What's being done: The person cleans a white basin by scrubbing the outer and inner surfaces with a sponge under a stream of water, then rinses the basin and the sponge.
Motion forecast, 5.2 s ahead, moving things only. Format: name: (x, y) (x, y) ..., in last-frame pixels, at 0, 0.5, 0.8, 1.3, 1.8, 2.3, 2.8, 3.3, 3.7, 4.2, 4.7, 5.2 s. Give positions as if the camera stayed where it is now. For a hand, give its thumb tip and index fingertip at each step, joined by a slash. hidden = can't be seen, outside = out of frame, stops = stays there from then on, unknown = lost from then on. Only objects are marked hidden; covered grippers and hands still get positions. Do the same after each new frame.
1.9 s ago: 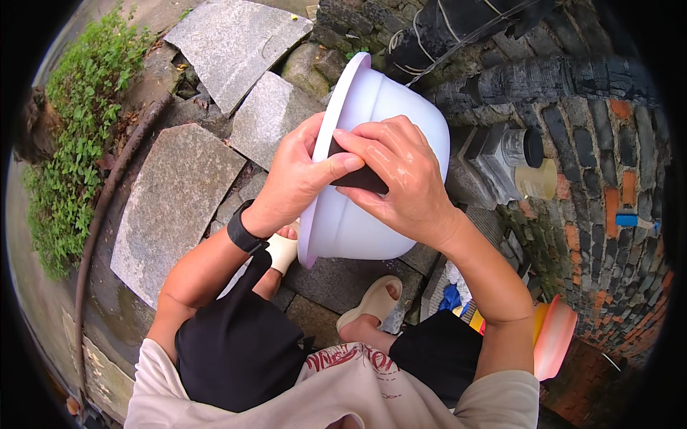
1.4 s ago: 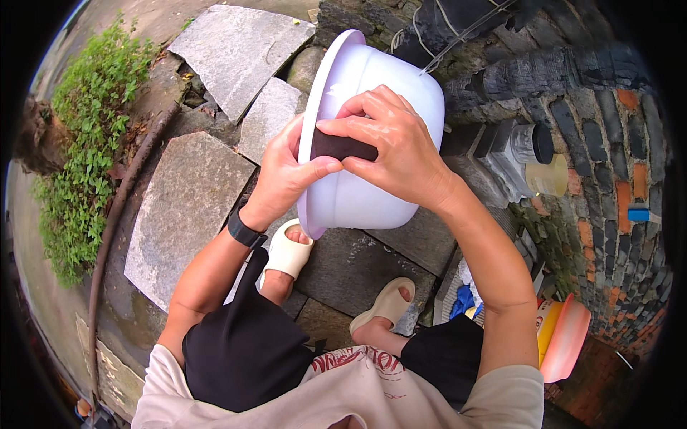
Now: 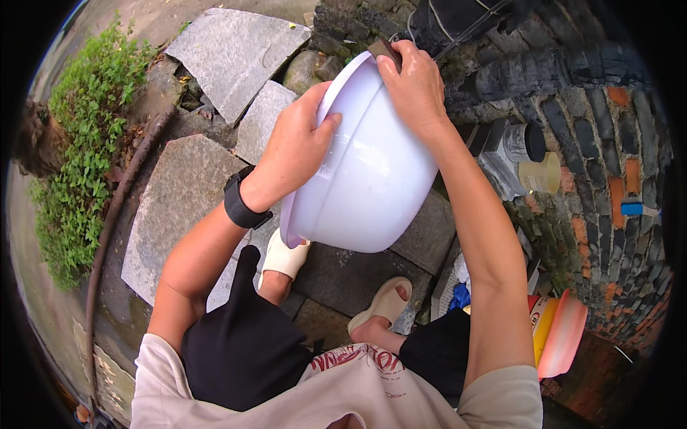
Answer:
white plastic basin: (360, 161) (364, 175) (348, 152) (362, 140) (356, 146) (342, 147) (350, 147) (363, 169) (359, 163) (392, 176) (361, 166) (366, 171)
dark brown sponge: (384, 55) (378, 84) (326, 109) (333, 111) (379, 56) (399, 80) (399, 106) (337, 107) (332, 98) (393, 68) (344, 109) (366, 76)
left hand: (334, 120)/(333, 90) (302, 161)/(297, 125) (292, 158)/(282, 119) (310, 132)/(299, 96) (317, 165)/(292, 101) (280, 149)/(270, 112) (305, 139)/(302, 109) (322, 169)/(323, 154) (313, 180)/(311, 166) (356, 183)/(356, 159) (327, 158)/(333, 118) (326, 169)/(323, 118)
right hand: (382, 65)/(394, 52) (372, 89)/(373, 78) (335, 115)/(334, 85) (326, 144)/(328, 108) (369, 61)/(377, 49) (398, 92)/(394, 73) (392, 122)/(391, 92) (341, 111)/(340, 79) (343, 102)/(328, 64) (370, 68)/(373, 49) (335, 125)/(328, 90) (361, 76)/(365, 57)

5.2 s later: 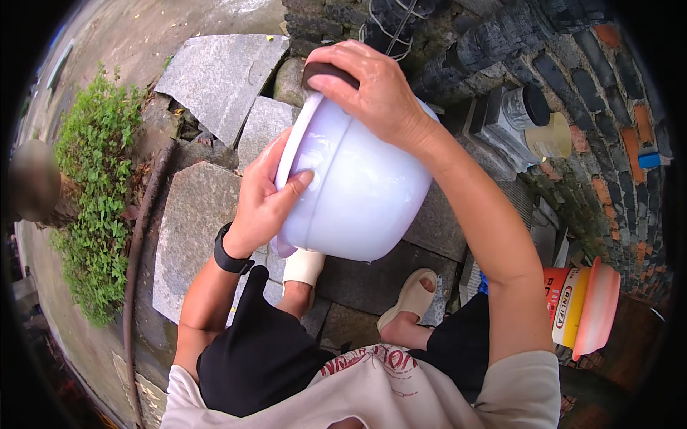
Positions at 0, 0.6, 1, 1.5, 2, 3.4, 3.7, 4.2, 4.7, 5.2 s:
white plastic basin: (352, 172) (344, 151) (342, 149) (333, 163) (346, 169) (347, 150) (364, 159) (344, 163) (327, 179) (320, 149)
dark brown sponge: (328, 77) (366, 65) (297, 117) (339, 63) (324, 79) (352, 125) (391, 66) (366, 66) (325, 88) (327, 69)
left hand: (310, 178)/(300, 128) (292, 160)/(280, 119) (275, 149)/(269, 115) (283, 160)/(272, 133) (290, 142)/(293, 130) (310, 132)/(310, 102) (314, 159)/(312, 117) (281, 183)/(272, 143) (286, 180)/(281, 141) (272, 173)/(258, 127)
right hand: (322, 79)/(324, 59) (361, 54)/(378, 32) (310, 126)/(309, 91) (333, 72)/(348, 53) (334, 89)/(336, 80) (350, 134)/(349, 86) (386, 79)/(380, 59) (360, 73)/(364, 65) (322, 98)/(328, 71) (330, 88)/(331, 62)

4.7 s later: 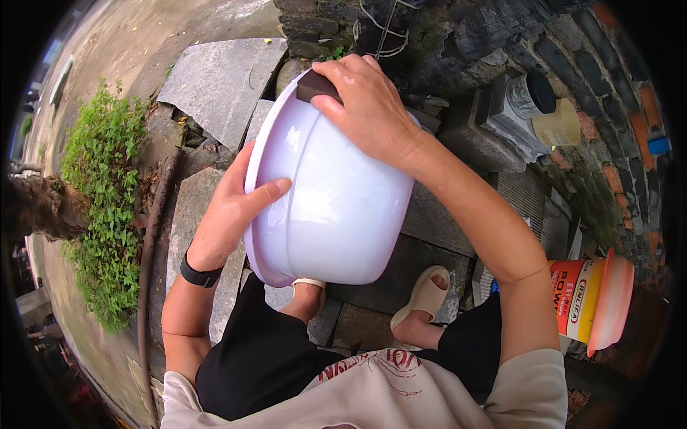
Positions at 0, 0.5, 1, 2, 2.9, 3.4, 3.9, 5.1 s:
white plastic basin: (327, 180) (319, 149) (305, 147) (297, 158) (314, 167) (327, 168) (309, 155) (335, 154)
dark brown sponge: (319, 87) (320, 67) (353, 71) (466, 123) (472, 118) (480, 124) (358, 110) (360, 62)
left hand: (284, 184)/(278, 144) (270, 177)/(254, 132) (240, 178)/(226, 140) (233, 166)/(215, 139) (255, 174)/(234, 139) (280, 185)/(261, 143) (265, 189)/(245, 144) (253, 180)/(245, 149)
right hand: (317, 98)/(321, 70) (325, 87)/(324, 60) (339, 89)/(335, 61) (479, 112)/(466, 86) (477, 97)/(468, 86) (484, 89)/(481, 110) (359, 124)/(346, 102) (347, 78)/(344, 59)

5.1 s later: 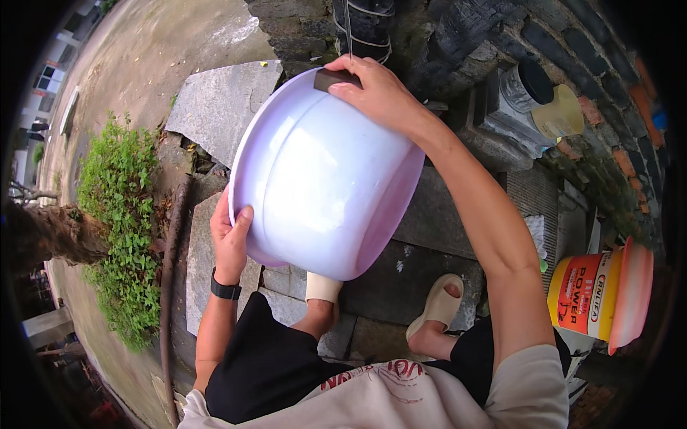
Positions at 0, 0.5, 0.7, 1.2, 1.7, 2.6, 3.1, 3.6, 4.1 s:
white plastic basin: (324, 174) (304, 174) (296, 173) (295, 171) (318, 176) (322, 206) (323, 199) (302, 191) (314, 160)
dark brown sponge: (335, 80) (362, 102) (351, 115) (368, 122) (442, 112) (350, 166) (333, 54) (236, 123) (353, 28)
left hand: (248, 208)/(239, 178) (225, 203)/(223, 182) (222, 201)/(222, 182) (219, 195)/(221, 180) (276, 205)/(272, 189) (315, 228)/(310, 215) (280, 204)/(279, 200) (238, 164)/(239, 164) (219, 175)/(227, 179)
right hand: (324, 99)/(319, 81) (353, 116)/(355, 85) (350, 139)/(360, 106) (354, 138)/(362, 109) (451, 99)/(438, 86) (351, 168)/(334, 140) (320, 94)/(307, 45) (234, 139)/(242, 119) (322, 40)/(331, 41)

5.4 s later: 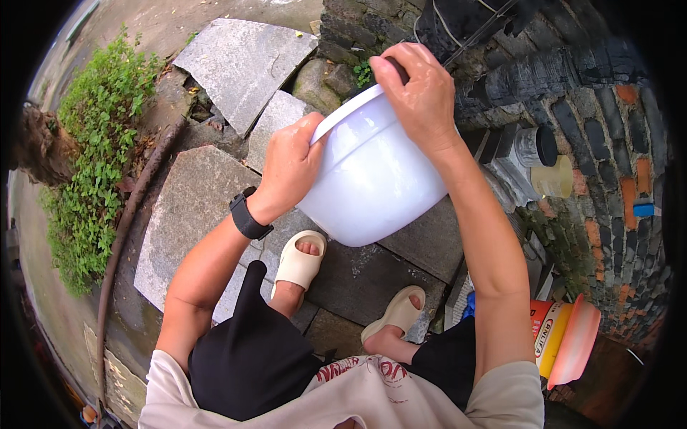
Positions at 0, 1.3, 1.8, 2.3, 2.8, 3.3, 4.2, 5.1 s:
white plastic basin: (374, 163) (374, 184) (389, 185) (383, 180) (373, 182) (392, 174) (382, 191) (377, 191)
dark brown sponge: (395, 72) (412, 90) (427, 85) (428, 77) (446, 82) (459, 84) (456, 111) (452, 109)
left hand: (319, 136)/(321, 133) (323, 166)/(322, 161) (352, 168)/(346, 158) (326, 161)/(321, 162) (320, 164)/(311, 160) (335, 162)/(333, 156) (321, 178)/(325, 170) (332, 193)/(319, 180)
right hand: (378, 65)/(391, 67) (407, 77)/(408, 78) (406, 80)/(415, 83) (410, 71)/(416, 76) (429, 72)/(429, 82) (438, 71)/(439, 78) (445, 99)/(444, 108) (437, 99)/(435, 98)

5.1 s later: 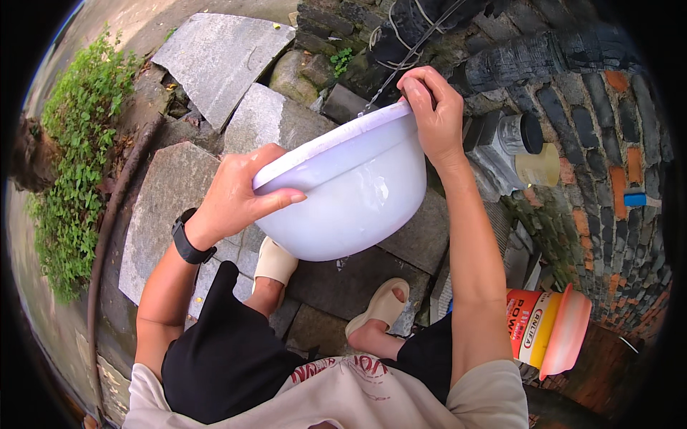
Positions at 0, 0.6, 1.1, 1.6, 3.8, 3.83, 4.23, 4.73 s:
white plastic basin: (343, 182) (296, 153) (291, 149) (291, 155) (314, 157) (307, 159) (321, 164) (304, 156)
dark brown sponge: (423, 94) (410, 163) (392, 178) (396, 172) (347, 178) (343, 179) (292, 188) (353, 142)
left hand: (296, 186)/(282, 173) (305, 243)/(298, 229) (252, 219)/(211, 181) (244, 183)/(241, 170) (266, 158)/(262, 144) (268, 151)/(261, 140) (252, 213)/(233, 193) (248, 160)/(245, 116)
right hand: (406, 85)/(404, 83) (401, 160)/(410, 159) (373, 181)/(388, 170) (383, 177)/(392, 163) (344, 190)/(337, 174) (340, 192)/(334, 175) (293, 196)/(297, 177) (355, 159)/(343, 143)

